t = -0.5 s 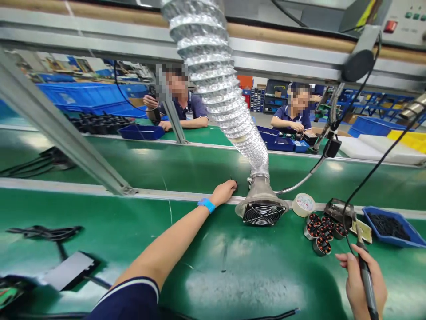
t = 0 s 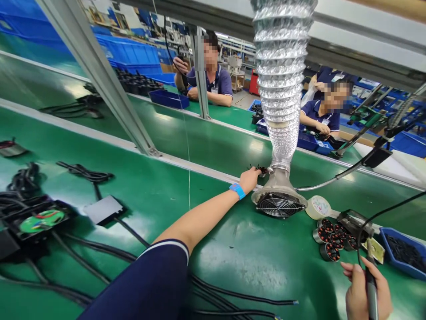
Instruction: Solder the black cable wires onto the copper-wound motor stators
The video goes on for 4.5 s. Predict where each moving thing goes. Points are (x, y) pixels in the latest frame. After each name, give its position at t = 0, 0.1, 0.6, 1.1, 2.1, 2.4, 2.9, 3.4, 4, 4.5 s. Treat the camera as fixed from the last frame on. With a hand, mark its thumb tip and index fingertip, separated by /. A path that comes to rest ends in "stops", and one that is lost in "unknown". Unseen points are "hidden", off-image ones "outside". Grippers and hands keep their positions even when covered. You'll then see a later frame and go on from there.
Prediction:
soldering iron: (371, 292) (371, 292) (372, 292) outside (306, 269) (285, 283) (285, 267) (284, 266) (307, 278) (300, 272)
copper-wound motor stator: (261, 172) (260, 171) (257, 171) (280, 289) (327, 279) (303, 284) (298, 275) (302, 280) (303, 281) (292, 274)
left hand: (261, 181)/(260, 175) (262, 180)/(260, 173) (259, 173)/(255, 168) (241, 255)/(245, 260) (275, 257)/(276, 253) (265, 259)/(266, 254) (266, 259)/(266, 265) (267, 254)/(264, 257) (270, 252)/(261, 253) (266, 260)/(258, 262)
right hand: (355, 263)/(361, 257) (354, 262)/(360, 256) (356, 262)/(360, 256) (368, 288)/(375, 280) (302, 264)/(295, 251) (282, 276)/(274, 259) (272, 266)/(282, 244) (268, 264)/(280, 246) (290, 271)/(300, 254) (285, 263)/(291, 248)

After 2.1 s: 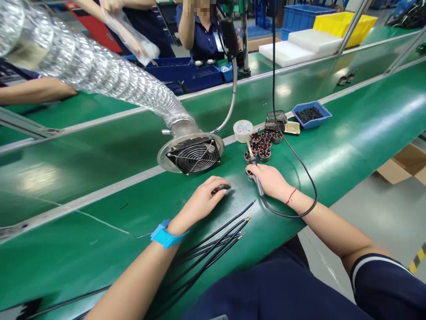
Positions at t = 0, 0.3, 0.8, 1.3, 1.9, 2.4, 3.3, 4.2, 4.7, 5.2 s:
soldering iron: (256, 176) (240, 197) (239, 188) (238, 189) (250, 182) (246, 183) (244, 180) (244, 183) (252, 179) (257, 179)
copper-wound motor stator: (251, 172) (223, 191) (224, 188) (228, 189) (227, 189) (225, 190) (225, 192) (232, 187) stops
black cable with gray box: (106, 288) (106, 288) (106, 288) (106, 288) (106, 288) (106, 288) (106, 288) (106, 288) (106, 288) (159, 265)
left hand: (226, 189)/(230, 186) (220, 197)/(222, 193) (220, 196)/(224, 199) (219, 194)/(220, 197) (218, 190)/(214, 197) (219, 197)/(217, 203) (217, 197)/(217, 203) (214, 190)/(217, 192) (162, 226)/(162, 231) (188, 254)/(187, 255)
right hand: (251, 176)/(245, 172) (235, 196)/(224, 192) (231, 196)/(227, 177) (227, 198)/(225, 180) (238, 188)/(237, 172) (233, 187)/(232, 174) (229, 185)/(228, 173) (234, 195)/(230, 173) (238, 189)/(239, 165) (243, 187)/(244, 162)

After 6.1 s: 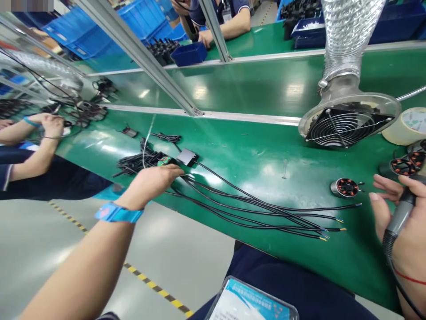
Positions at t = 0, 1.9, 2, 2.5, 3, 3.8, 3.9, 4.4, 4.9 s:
soldering iron: (401, 213) (402, 215) (403, 214) (416, 207) outside outside outside outside (401, 207)
black cable with open circuit box: hidden (212, 163) (225, 170) (258, 189) (255, 188) (260, 189) (260, 189) (260, 189) (255, 184)
black cable with gray box: (260, 201) (260, 201) (260, 201) (260, 201) (256, 195) (258, 220) (253, 233) (258, 200) (241, 194)
left hand: (173, 173)/(183, 175) (130, 143)/(133, 141) (126, 128)/(127, 122) (259, 181)/(265, 177) (263, 199)/(262, 201) (260, 218)/(262, 224) (259, 235)/(262, 241) (263, 204)/(261, 207) (305, 203)/(303, 202)
right hand: (353, 200)/(397, 176) (364, 197)/(406, 179) (366, 197)/(411, 177) (380, 194)/(412, 180) (391, 196)/outside (398, 196)/outside (398, 196)/outside (399, 197)/outside (367, 197)/(393, 179)

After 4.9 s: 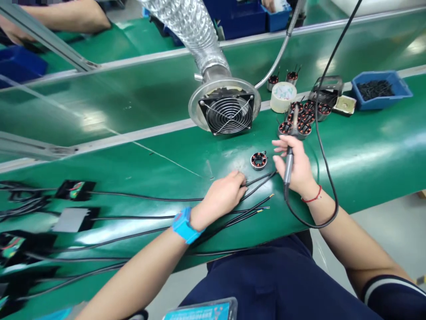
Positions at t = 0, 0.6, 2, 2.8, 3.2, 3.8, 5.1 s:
soldering iron: (290, 156) (293, 156) (278, 174) (280, 160) (300, 174) (297, 177) (273, 157)
black cable with open circuit box: (183, 199) (162, 213) (161, 208) (164, 208) (172, 203) (179, 201) (174, 206)
left hand: (243, 188)/(243, 187) (223, 189)/(223, 189) (255, 186)/(249, 192) (245, 167)/(245, 172) (244, 168)/(245, 172) (244, 168)/(244, 170) (241, 167)/(244, 168)
right hand: (274, 159)/(277, 138) (274, 161)/(280, 136) (251, 184)/(258, 161) (268, 160)/(265, 139) (282, 170)/(276, 166) (277, 174)/(274, 173) (260, 161)/(253, 143)

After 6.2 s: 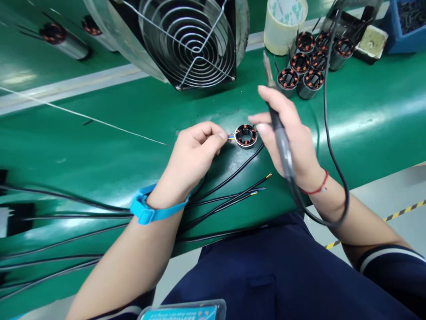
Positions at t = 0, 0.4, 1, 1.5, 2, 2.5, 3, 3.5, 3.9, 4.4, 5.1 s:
soldering iron: (280, 133) (301, 174) (299, 173) (297, 173) (294, 171) (300, 128) (267, 130) (264, 132) (246, 145) (261, 133) (266, 127)
black cable with open circuit box: (113, 208) (116, 206) (124, 205) (127, 204) (128, 205) (123, 208) (121, 209) (112, 212) (110, 213) stops
right hand: (256, 127)/(250, 97) (273, 167)/(269, 161) (274, 164)/(268, 158) (271, 167)/(264, 161) (270, 166)/(266, 152) (264, 119)/(251, 90) (245, 139)/(240, 109) (246, 138)/(235, 109) (233, 145)/(218, 126) (242, 139)/(231, 112) (245, 133)/(237, 103)

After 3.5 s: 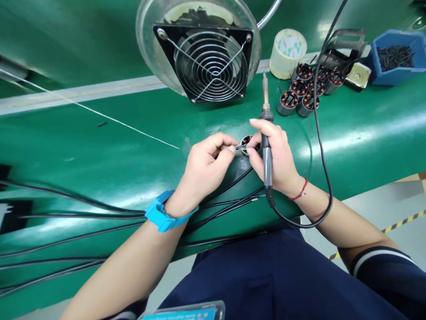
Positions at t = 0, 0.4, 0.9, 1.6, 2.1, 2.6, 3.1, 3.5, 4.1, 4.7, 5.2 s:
soldering iron: (267, 144) (251, 154) (265, 145) (268, 139) (266, 143) (274, 142) (261, 143) (277, 146) (266, 144) (275, 145) (297, 168)
black cable with open circuit box: (126, 211) (124, 212) (125, 212) (126, 210) (125, 210) (117, 211) (130, 210) (134, 212) (130, 209) (136, 210) (140, 207)
left hand: (231, 147)/(236, 151) (234, 148)/(231, 152) (235, 148)/(230, 151) (239, 144)/(231, 149) (243, 148)/(239, 157) (233, 146)/(230, 151) (237, 142)/(236, 147) (234, 143)/(234, 147) (236, 141)/(234, 149) (240, 145)/(240, 150) (241, 146)/(242, 151)
right hand: (250, 148)/(243, 123) (239, 153)/(228, 137) (247, 149)/(240, 126) (249, 143)/(245, 118) (244, 148)/(243, 121) (259, 145)/(255, 118) (248, 138)/(237, 119) (260, 148)/(254, 124) (249, 146)/(241, 122) (250, 147)/(249, 121) (273, 161)/(271, 138)

